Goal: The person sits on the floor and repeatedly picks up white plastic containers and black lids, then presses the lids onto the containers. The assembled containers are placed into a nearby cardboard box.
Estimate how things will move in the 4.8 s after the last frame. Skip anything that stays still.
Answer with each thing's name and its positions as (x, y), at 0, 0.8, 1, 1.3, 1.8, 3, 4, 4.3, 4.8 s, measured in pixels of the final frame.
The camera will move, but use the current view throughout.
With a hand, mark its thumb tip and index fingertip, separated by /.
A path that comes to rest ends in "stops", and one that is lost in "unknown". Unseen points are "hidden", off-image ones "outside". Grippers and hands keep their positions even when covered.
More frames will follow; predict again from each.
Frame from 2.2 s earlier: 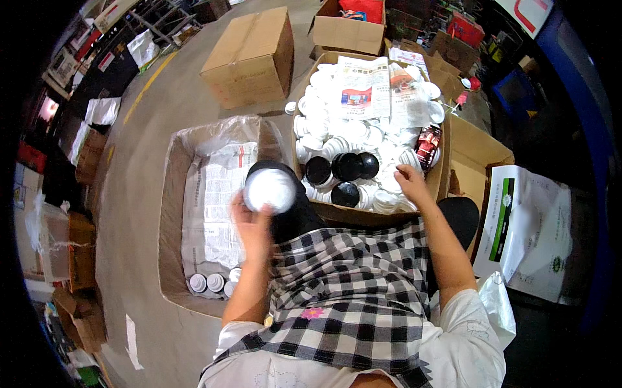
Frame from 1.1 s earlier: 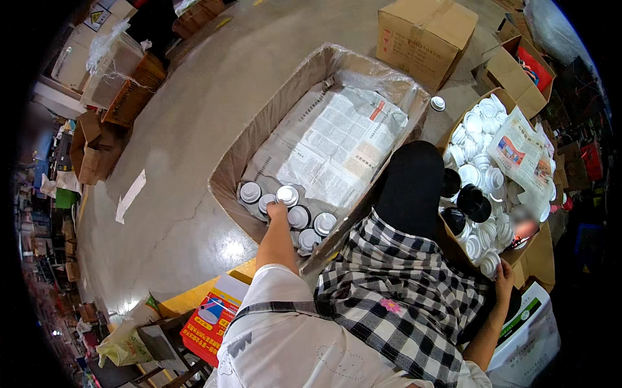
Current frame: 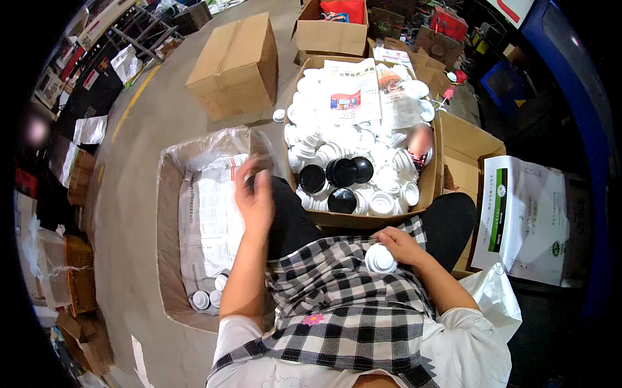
white plastic container: (380, 259) (380, 253) (408, 208) (416, 191) (396, 179) (375, 182) (328, 157) (185, 246) (219, 274)
black plastic lid: (341, 173) (337, 163) (343, 165) (359, 170) (366, 174) (364, 173) (328, 156) (191, 248) (225, 274)
left hand: (266, 174)/(256, 162) (334, 157)/(330, 153) (334, 157)/(332, 153) (339, 155)/(358, 158) (349, 163)/(368, 155) (369, 185)/(366, 167) (315, 172)/(304, 156) (184, 254)/(184, 253) (218, 278)/(217, 283)
right hand: (380, 238)/(374, 238) (388, 267)/(376, 235) (423, 202)/(398, 200) (434, 184)/(405, 179) (389, 194)/(406, 167) (368, 202)/(388, 174) (374, 168)/(374, 165) (346, 147)/(355, 126) (367, 144)/(381, 117)

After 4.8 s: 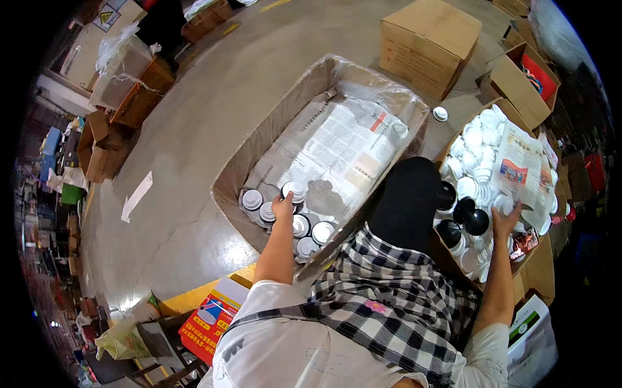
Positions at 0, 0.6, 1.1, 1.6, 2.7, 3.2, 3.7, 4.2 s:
white plastic container: (293, 192) (269, 191) (272, 191) stops
white plastic container: (503, 205) (506, 246) (499, 264) (478, 272) (510, 282) (498, 289) (499, 288) (486, 278)
black plastic lid: (465, 210) (465, 210) (465, 210) (463, 214) (481, 247) (482, 261) (482, 260) (469, 257)
left hand: (287, 194)/(280, 196) (267, 192)/(259, 195) (281, 172)/(272, 167) (479, 209)/(474, 194) (471, 228)/(487, 242) (468, 249)/(484, 247) (472, 262)/(483, 250) (466, 280)/(471, 251)
right hand: (493, 207)/(517, 199) (497, 250)/(518, 239) (487, 267)/(508, 255) (487, 274)/(479, 265) (503, 289)/(512, 267) (468, 292)/(505, 286) (464, 290)/(502, 283) (495, 285)/(494, 260)

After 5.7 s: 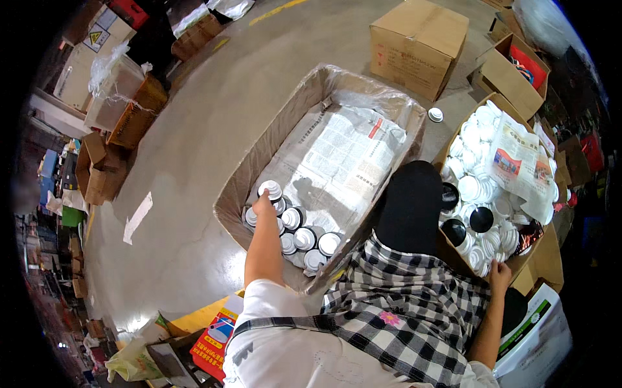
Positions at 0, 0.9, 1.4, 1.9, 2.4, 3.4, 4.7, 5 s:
white plastic container: hidden (482, 258) (471, 281) (449, 315) (460, 306) (506, 277) (493, 286) (493, 279)
black plastic lid: (448, 197) (448, 197) (450, 198) (437, 199) (427, 199) (460, 245) (469, 258) (469, 253)
left hand: (266, 189)/(265, 195) (252, 195)/(250, 194) (464, 206)/(471, 198) (441, 201)/(446, 192) (441, 193)/(442, 187) (467, 237)/(486, 246) (483, 277)/(489, 259) (485, 289)/(491, 257)
right hand: (494, 261)/(495, 267) (491, 268)/(493, 270) (487, 279)/(484, 287) (455, 313)/(455, 293) (464, 322)/(463, 293) (506, 292)/(513, 264) (464, 290)/(509, 286) (481, 305)/(512, 270)

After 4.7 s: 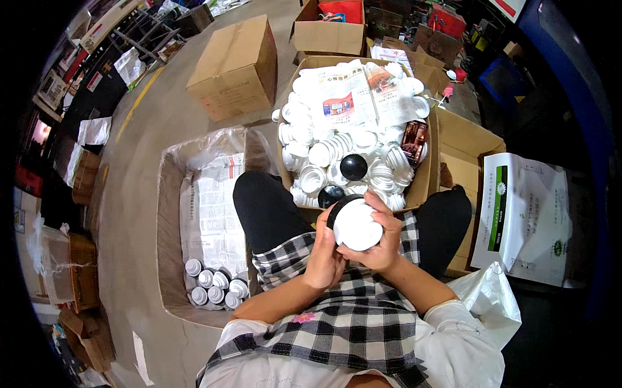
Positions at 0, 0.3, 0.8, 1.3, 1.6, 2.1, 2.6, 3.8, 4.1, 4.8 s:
white plastic container: (358, 225) (354, 219) (368, 230) (193, 229) (214, 269) (212, 261) (214, 259) (207, 257) stops
white plastic container: hidden hidden hidden hidden hidden (368, 165) (378, 186) (346, 236) (337, 226) (384, 206)
black plastic lid: (342, 213) (339, 209) (359, 225) (199, 232) (224, 271) hidden hidden hidden hidden hidden
black plastic lid: (330, 196) (330, 196) (330, 196) (330, 196) (330, 196) (364, 200) (369, 223) (300, 215) (314, 211) (337, 212)
left hand: (329, 228)/(341, 205) (357, 232)/(342, 201) (368, 238)/(356, 218) (193, 237)/(187, 237) (204, 272)/(207, 275) (209, 260)/(216, 266) (215, 269)/(213, 271) (303, 215)/(305, 207) (312, 213)/(310, 204) (298, 206)/(336, 198)
right hand: (338, 247)/(374, 213) (364, 248)/(375, 195) (393, 199)/(367, 210) (340, 185)/(339, 172) (340, 189)/(331, 181) (382, 183)/(378, 175) (386, 205)/(382, 197) (361, 231)/(360, 231) (356, 222)/(353, 214) (404, 211)/(389, 187)

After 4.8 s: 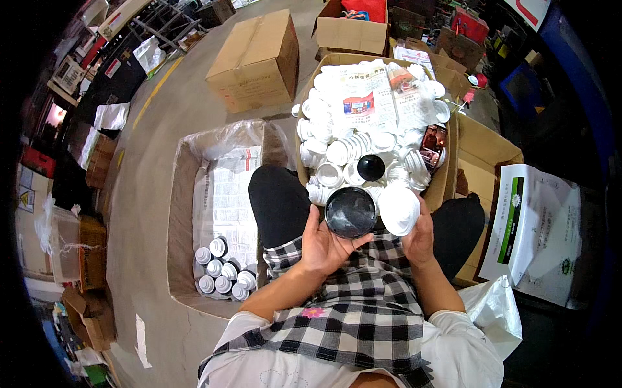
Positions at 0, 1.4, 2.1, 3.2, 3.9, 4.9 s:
white plastic container: (398, 210) (362, 231) (357, 229) (195, 254) (242, 250) (233, 252)
black plastic lid: (351, 212) (343, 224) (341, 222) (196, 256) hidden hidden
black plastic lid: (370, 168) (370, 168) (370, 168) (377, 168) (404, 192) hidden
left hand: (312, 204)/(351, 198) (331, 215)/(358, 216) (358, 237)/(353, 215) (194, 253)/(195, 256) (234, 255)/(229, 256) (311, 224)/(343, 225)
right hand: (418, 217)/(405, 191) (374, 252)/(370, 222) (368, 249)/(370, 211) (384, 164)/(394, 149) (409, 188)/(414, 177) (355, 239)/(364, 222)

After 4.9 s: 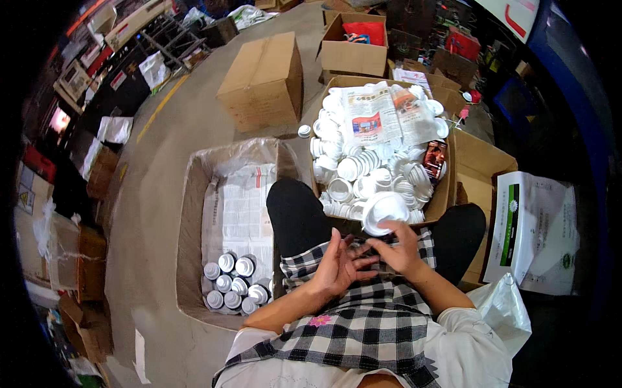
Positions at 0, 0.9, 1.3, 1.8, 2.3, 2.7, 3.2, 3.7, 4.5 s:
white plastic container: (385, 213) (413, 250) (418, 247) (406, 252) (388, 267) (399, 251) (412, 229) (442, 185) (405, 226)
black plastic lid: hidden (355, 210) (380, 185) (368, 167) (356, 172) (380, 181) (339, 203) (350, 216) (367, 215)
left hand: (333, 230)/(360, 232) (345, 204)/(359, 200) (376, 174)/(384, 178) (364, 158)/(370, 162) (350, 162)/(356, 164) (372, 170)/(381, 171) (324, 193)/(338, 189) (292, 213)/(348, 195) (338, 222)/(365, 192)
right hand: (373, 243)/(381, 227) (428, 228)/(412, 235) (426, 234)/(412, 236) (412, 244)/(401, 241) (383, 255)/(375, 262) (386, 264)/(378, 266) (418, 215)/(401, 222) (476, 172)/(422, 157) (397, 261)/(423, 202)

